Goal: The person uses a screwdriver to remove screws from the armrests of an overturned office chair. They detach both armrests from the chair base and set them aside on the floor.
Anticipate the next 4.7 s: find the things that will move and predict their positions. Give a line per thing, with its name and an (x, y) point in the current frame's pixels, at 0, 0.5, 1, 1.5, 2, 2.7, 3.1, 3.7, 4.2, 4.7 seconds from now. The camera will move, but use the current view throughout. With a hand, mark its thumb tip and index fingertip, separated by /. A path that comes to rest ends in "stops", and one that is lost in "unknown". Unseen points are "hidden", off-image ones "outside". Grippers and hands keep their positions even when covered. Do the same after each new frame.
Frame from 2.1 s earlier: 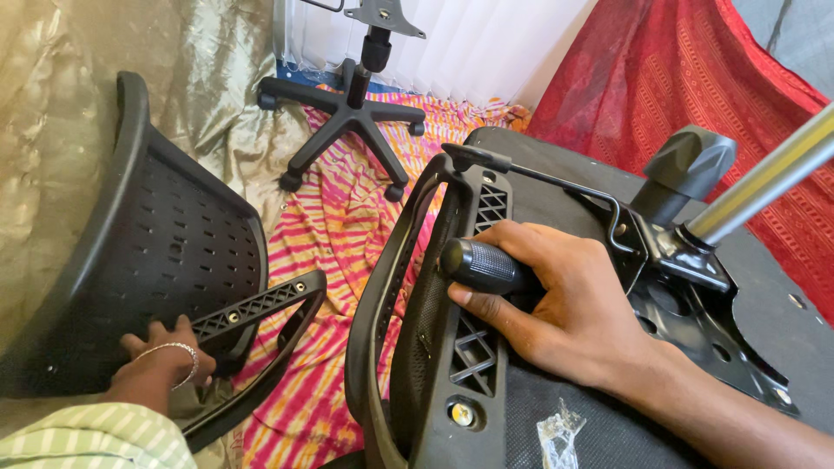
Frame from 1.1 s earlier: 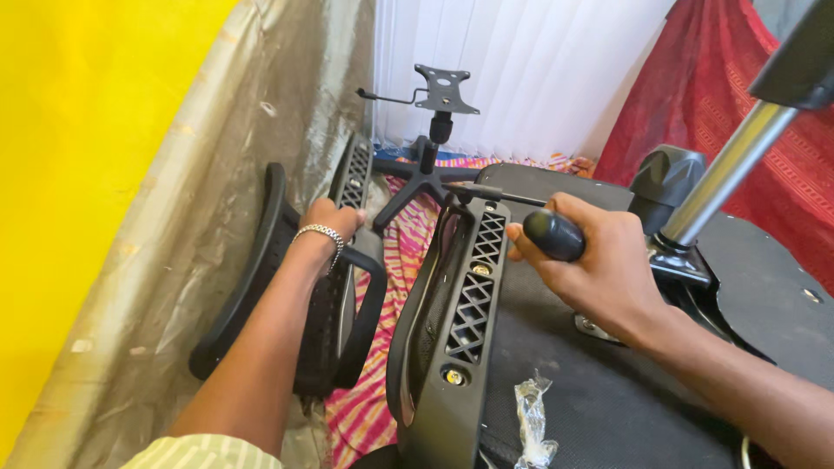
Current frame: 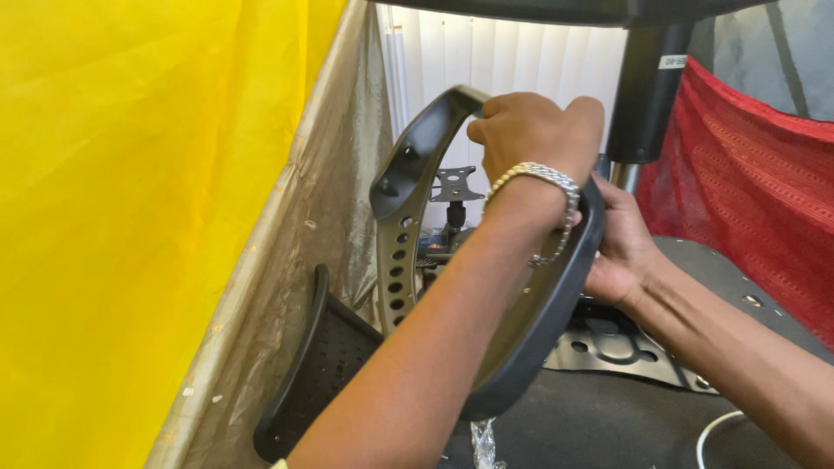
black-handled screwdriver: (564, 270) (615, 274) (600, 242) (540, 233) (538, 227) (550, 218) (539, 209) (570, 214) (565, 264) (598, 282)
black plastic loop armrest: (476, 254) (554, 303) (472, 322) (467, 313) (526, 334) (542, 349) (560, 347) (604, 346) (623, 367) (658, 388)
left hand: (576, 108)/(513, 123) (401, 195)/(348, 182) (378, 207)/(366, 205) (397, 198)/(383, 198) (373, 211)/(374, 225) (377, 212)/(385, 226) (372, 230)/(393, 239) (409, 237)/(417, 259) (471, 291)/(471, 283) (548, 287)/(533, 266)
right hand: (577, 172)/(568, 192) (581, 192)/(534, 203) (544, 189)/(540, 216) (532, 256)/(530, 240) (553, 246)/(531, 219) (552, 240)/(533, 231) (532, 236)/(513, 209) (565, 243)/(543, 221) (571, 284)/(549, 259) (563, 307)/(597, 320)

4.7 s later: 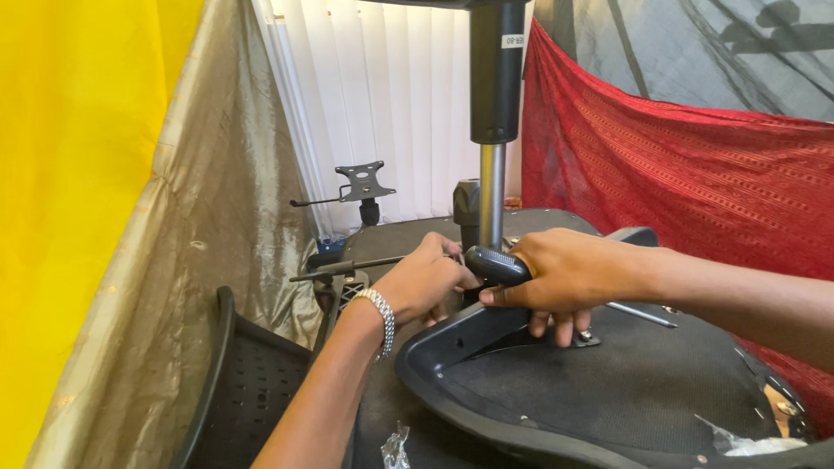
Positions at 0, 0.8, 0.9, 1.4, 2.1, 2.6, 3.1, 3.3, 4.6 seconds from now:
black-handled screwdriver: (511, 271) (628, 182) (639, 161) (678, 217) (715, 192) (700, 223) (748, 275) (743, 279) (783, 303)
black plastic loop armrest: (573, 365) (717, 310) (757, 307) (670, 263) (702, 247) (745, 267) (713, 231) (663, 257) (716, 346)
left hand: (467, 280)/(452, 258) (490, 200)/(460, 192) (496, 201)/(467, 198) (554, 249)/(540, 245) (615, 241)/(599, 194) (699, 270)/(677, 237) (703, 249)/(667, 242) (689, 247)/(655, 243) (664, 290)/(664, 271)
right hand: (481, 302)/(515, 307) (577, 198)/(619, 231) (605, 196)/(642, 229) (652, 245)/(641, 237) (732, 223)/(695, 207) (721, 233)/(694, 225) (713, 264)/(707, 260) (701, 277)/(692, 268) (717, 324)/(700, 310)

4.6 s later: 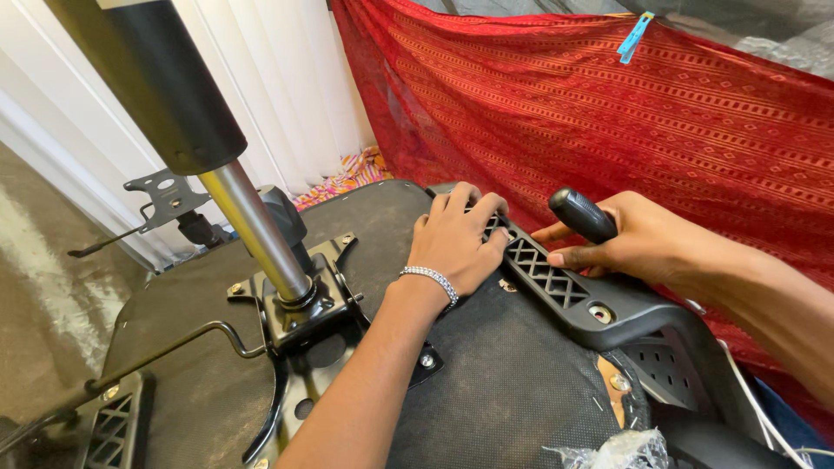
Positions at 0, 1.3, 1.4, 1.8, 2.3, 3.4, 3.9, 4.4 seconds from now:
black-handled screwdriver: (596, 225) (504, 207) (500, 204) (470, 213) (468, 211) (449, 205) (426, 204) (423, 203)
black plastic loop armrest: (554, 280) (463, 239) (464, 239) (458, 243) (453, 242) (451, 242) (433, 242) (428, 241)
left hand: (503, 236)/(500, 215) (427, 216)/(415, 203) (426, 215)/(415, 204) (425, 215)/(410, 207) (429, 221)/(405, 203) (430, 221)/(398, 204) (410, 221)/(377, 210) (404, 221)/(377, 207)
right hand: (548, 262)/(535, 248) (471, 230)/(461, 221) (468, 229)/(461, 223) (445, 233)/(456, 226) (451, 229)/(452, 221) (435, 223)/(423, 212) (417, 225)/(403, 213) (405, 224)/(401, 221)

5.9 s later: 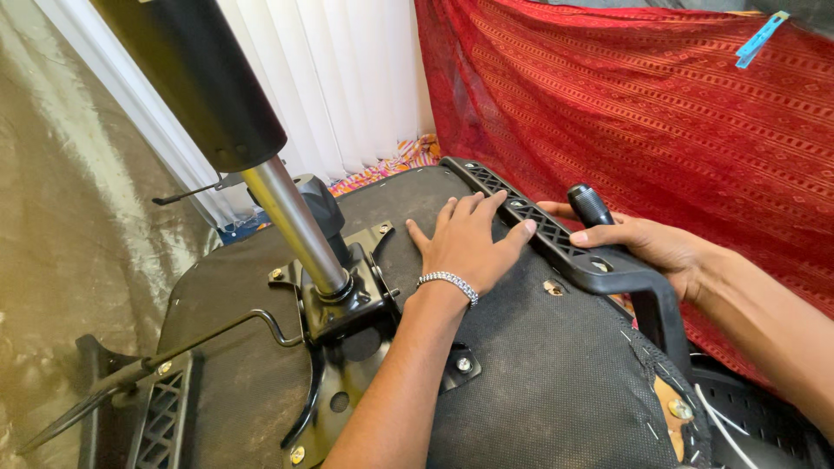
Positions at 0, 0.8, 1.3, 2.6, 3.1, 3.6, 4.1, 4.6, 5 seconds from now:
black-handled screwdriver: (597, 216) (623, 215) (633, 207) (592, 214) (595, 201) (598, 206) (608, 217) (605, 228) (626, 263)
black plastic loop armrest: (554, 237) (569, 235) (571, 232) (563, 248) (561, 245) (583, 246) (560, 216) (550, 213) (540, 223)
left hand: (519, 230)/(494, 195) (477, 229)/(459, 206) (459, 224)/(448, 206) (517, 247)/(535, 189) (524, 252)/(539, 192) (554, 261)/(552, 176) (489, 198)/(424, 148) (482, 181)/(486, 152) (527, 215)/(537, 191)
right hand: (572, 241)/(537, 212) (594, 243)/(557, 212) (597, 239)/(558, 206) (571, 243)/(551, 217) (546, 226)/(570, 231) (550, 250)/(570, 238) (598, 261)/(596, 210) (589, 272)/(582, 229) (562, 194)/(561, 236)

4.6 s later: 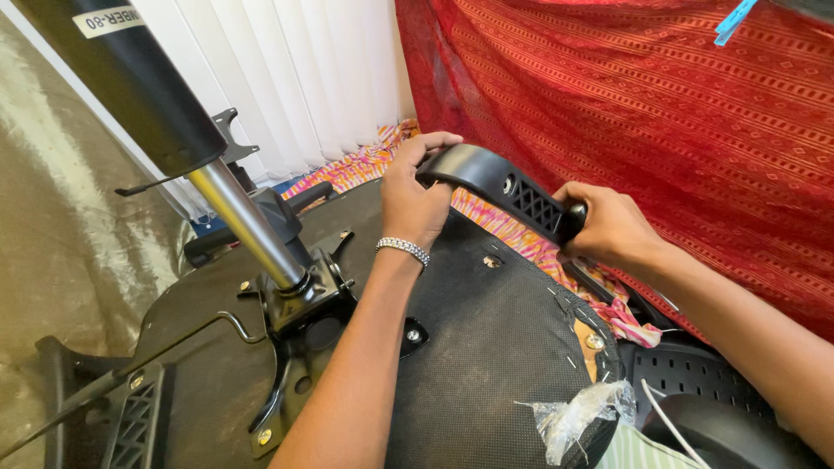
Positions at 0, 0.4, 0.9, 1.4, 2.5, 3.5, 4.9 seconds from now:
black-handled screwdriver: (577, 215) (593, 249) (571, 268) (589, 294) (539, 216) (371, 165) (351, 162)
black plastic loop armrest: (521, 202) (508, 213) (481, 210) (478, 210) (443, 176) (322, 151) (333, 81)
overturned black office chair: (313, 319) (313, 319) (313, 319) (313, 319) (303, 322) (289, 291) (262, 189)
left hand: (451, 173)/(453, 143) (495, 205)/(504, 180) (351, 153)/(355, 151) (206, 133)/(193, 127) (136, 141)/(223, 205) (139, 127)/(220, 181) (140, 56)/(191, 93)
right hand: (563, 259)/(555, 216) (529, 183)/(530, 225) (508, 212)/(506, 246) (482, 269)/(485, 240) (443, 174)/(430, 136) (306, 210)/(297, 168) (231, 171)/(244, 145)

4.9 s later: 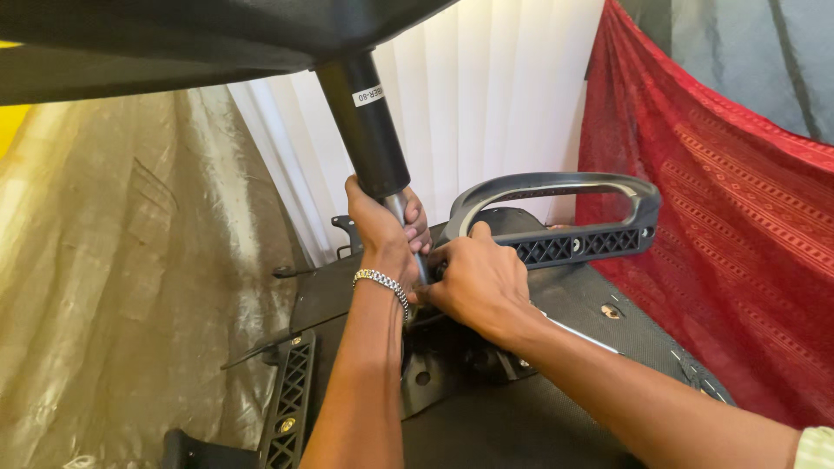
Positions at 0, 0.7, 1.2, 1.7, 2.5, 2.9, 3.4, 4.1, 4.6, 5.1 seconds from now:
black-handled screwdriver: (554, 323) (406, 218) (395, 218) (431, 195) (434, 226) (431, 246) (428, 253) (439, 248) (490, 256) (555, 331)
black plastic loop armrest: (554, 221) (484, 178) (455, 180) (465, 193) (447, 194) (454, 201) (448, 200) (447, 207) (486, 239) (517, 291)
overturned black office chair: (443, 332) (405, 262) (393, 258) (393, 264) (385, 264) (389, 271) (383, 273) (382, 276) (361, 275) (361, 275)
left hand: (359, 169)/(398, 214) (347, 142)/(374, 175) (340, 148)/(366, 176) (340, 161)/(368, 190) (324, 161)/(360, 190) (340, 182)/(365, 194) (329, 197)/(353, 207) (332, 198)/(352, 210) (412, 251)/(423, 273) (501, 271)/(515, 270)
right hand: (413, 302)/(428, 267) (384, 236)/(398, 211) (379, 236)/(389, 212) (411, 207)/(406, 198) (413, 241)/(404, 222) (422, 268)/(408, 242) (423, 266)/(411, 252) (428, 261)/(417, 245) (460, 265)/(453, 246) (523, 349)/(498, 315)

